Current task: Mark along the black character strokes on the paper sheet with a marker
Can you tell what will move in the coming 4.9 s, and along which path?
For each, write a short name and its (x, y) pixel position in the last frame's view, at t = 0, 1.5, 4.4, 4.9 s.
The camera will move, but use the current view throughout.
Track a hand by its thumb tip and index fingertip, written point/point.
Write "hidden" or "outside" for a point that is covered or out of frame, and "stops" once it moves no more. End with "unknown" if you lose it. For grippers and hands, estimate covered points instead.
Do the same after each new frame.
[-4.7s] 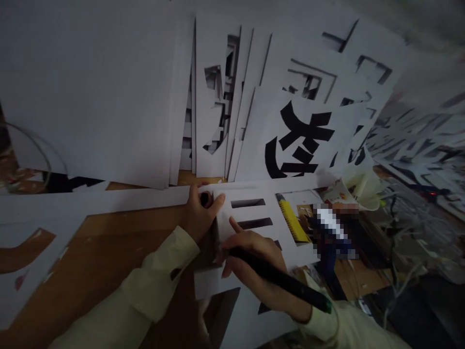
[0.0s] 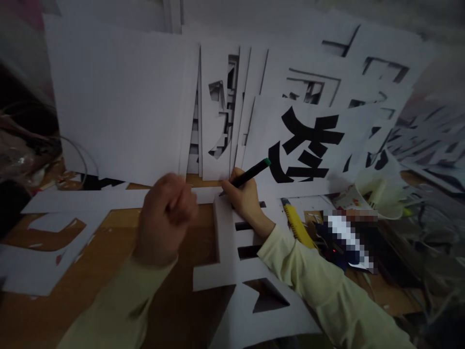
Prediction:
black marker cap: (171, 206) (209, 186) hidden hidden
left hand: (185, 175)/(184, 198) (217, 186)/(215, 191) unknown

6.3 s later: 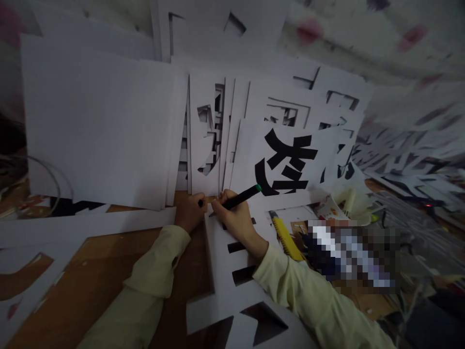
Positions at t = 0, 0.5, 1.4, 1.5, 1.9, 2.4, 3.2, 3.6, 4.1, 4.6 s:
right hand: (212, 200)/(227, 209) (212, 202)/(226, 210) (218, 205)/(229, 210) (217, 203)/(229, 209) (214, 200)/(227, 209) (212, 201)/(226, 209) (217, 210)/(228, 211) (216, 202)/(230, 209) stops

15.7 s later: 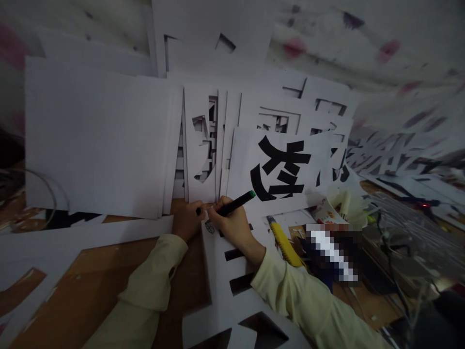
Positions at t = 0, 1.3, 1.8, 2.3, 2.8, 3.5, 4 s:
right hand: (208, 208)/(221, 215) (209, 214)/(221, 218) (211, 218)/(222, 221) (217, 208)/(225, 213) (210, 208)/(221, 215) (210, 207)/(221, 214) (214, 208)/(225, 214)

